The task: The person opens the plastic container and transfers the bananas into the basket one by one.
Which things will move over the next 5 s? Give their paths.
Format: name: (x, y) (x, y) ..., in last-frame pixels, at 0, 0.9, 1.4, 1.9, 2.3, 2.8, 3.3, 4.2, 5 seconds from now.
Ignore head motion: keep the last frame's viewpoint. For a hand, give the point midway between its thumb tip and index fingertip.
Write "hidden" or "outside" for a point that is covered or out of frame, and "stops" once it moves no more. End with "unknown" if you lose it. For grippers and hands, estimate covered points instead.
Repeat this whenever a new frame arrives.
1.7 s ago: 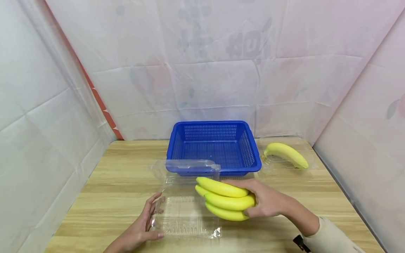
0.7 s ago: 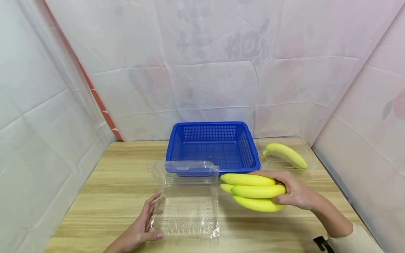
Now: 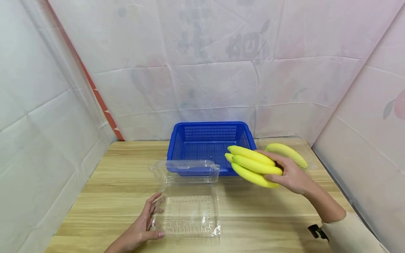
bunch of yellow bananas: (254, 166) (229, 147) (222, 150) (220, 151) (219, 151) (219, 151) (224, 154) stops
left hand: (164, 214) (164, 214) (164, 214) (164, 214) (165, 214) (165, 214) (165, 213) (164, 213) (163, 205)
right hand: (264, 165) (233, 144) (225, 148) (224, 152) (226, 153) (226, 153) (227, 139) (226, 195) (217, 194)

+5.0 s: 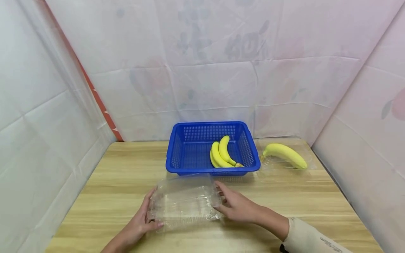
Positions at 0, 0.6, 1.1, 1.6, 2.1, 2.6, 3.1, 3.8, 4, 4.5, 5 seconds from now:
clear plastic clamshell container: (185, 204) (185, 204) (185, 204) (184, 204) (180, 204) (171, 205) (159, 204) (134, 201) (129, 197) (128, 194) (132, 192)
left hand: (162, 206) (161, 207) (160, 208) (160, 208) (158, 207) (148, 208) (137, 207) (112, 200) (109, 198) (104, 200) (103, 197)
right hand: (216, 195) (215, 191) (214, 189) (215, 184) (210, 184) (202, 186) (190, 186) (163, 181) (159, 177) (154, 173) (157, 173)

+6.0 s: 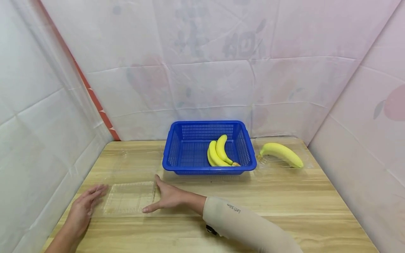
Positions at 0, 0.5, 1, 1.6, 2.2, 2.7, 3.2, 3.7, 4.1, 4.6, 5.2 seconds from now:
clear plastic clamshell container: (130, 186) (132, 183) (136, 177) (136, 175) (136, 174) (137, 173) (136, 173) (131, 172) stops
left hand: (101, 190) (105, 186) (106, 184) (109, 178) (111, 177) (107, 174) (106, 175) (99, 176) (97, 185) (138, 192) (196, 200)
right hand: (152, 192) (153, 188) (154, 182) (154, 182) (155, 181) (155, 180) (155, 179) (158, 185) (175, 200) (216, 198) (270, 182)

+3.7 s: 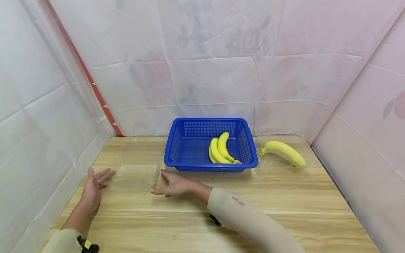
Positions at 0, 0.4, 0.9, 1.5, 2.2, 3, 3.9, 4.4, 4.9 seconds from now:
clear plastic clamshell container: (283, 153) (283, 153) (283, 153) (283, 153) (283, 153) (283, 153) (285, 163) (284, 168) (285, 170)
single yellow banana: (285, 150) (285, 150) (285, 150) (285, 150) (285, 150) (284, 149) (286, 159) (285, 163) (285, 165)
left hand: (101, 170) (99, 179) (140, 187) (196, 196) (200, 196) (204, 193) (249, 184) (273, 176) (273, 175)
right hand: (159, 181) (176, 195) (217, 195) (271, 180) (298, 146) (300, 139) (305, 151) (305, 154) (306, 157)

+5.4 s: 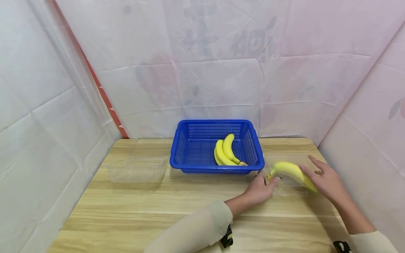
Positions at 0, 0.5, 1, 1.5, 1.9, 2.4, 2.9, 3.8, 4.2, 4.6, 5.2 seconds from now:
clear plastic clamshell container: (292, 176) (293, 184) (287, 192) (279, 196) (270, 196) (261, 196) (250, 196) stops
single yellow banana: (294, 171) (295, 178) (289, 185) (282, 189) (273, 189) (264, 189) (252, 190) (252, 191) stops
left hand: (281, 177) (281, 187) (274, 191) (268, 197) (258, 197) (247, 195) (233, 196) (238, 192) (259, 203) (262, 202) (263, 200)
right hand: (313, 162) (314, 168) (309, 176) (302, 180) (294, 182) (284, 184) (272, 187) (281, 196) (279, 199) stops

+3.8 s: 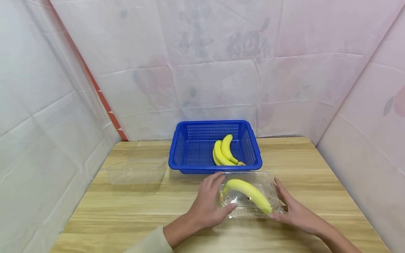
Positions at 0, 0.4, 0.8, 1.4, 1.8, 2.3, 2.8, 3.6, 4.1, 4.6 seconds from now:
left hand: (236, 192) (257, 202) (260, 201) (261, 198) (263, 199) (265, 199) unknown

